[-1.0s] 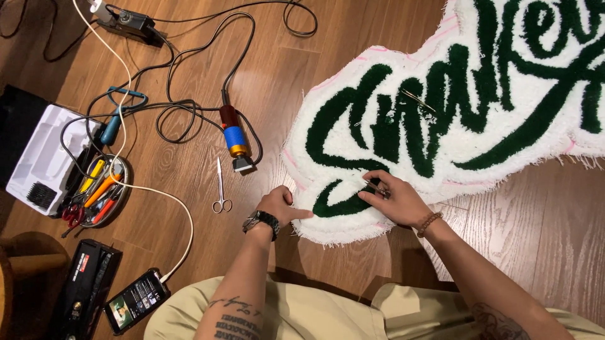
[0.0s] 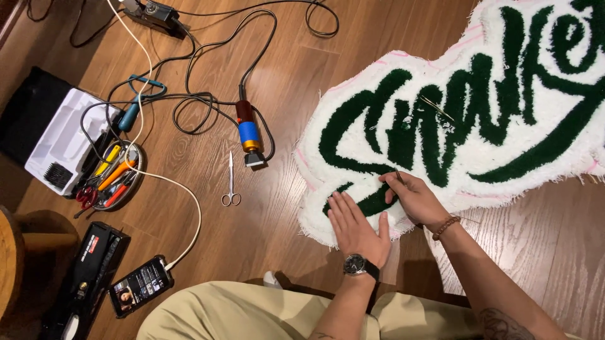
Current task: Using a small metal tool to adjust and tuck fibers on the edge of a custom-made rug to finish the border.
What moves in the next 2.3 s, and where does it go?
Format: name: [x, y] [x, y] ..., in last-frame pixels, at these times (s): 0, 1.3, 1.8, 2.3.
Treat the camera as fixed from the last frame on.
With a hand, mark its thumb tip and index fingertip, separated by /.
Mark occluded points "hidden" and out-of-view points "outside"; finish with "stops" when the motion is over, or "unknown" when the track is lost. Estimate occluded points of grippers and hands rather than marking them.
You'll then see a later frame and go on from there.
small metal thread snips: [401, 181] [414, 173] stops
left hand: [385, 211]/[345, 193] [374, 215]/[341, 172] [330, 264]/[354, 219] [322, 263]/[347, 218]
right hand: [391, 177]/[381, 182] [403, 164]/[391, 170] [408, 166]/[394, 171] [408, 167]/[395, 170]

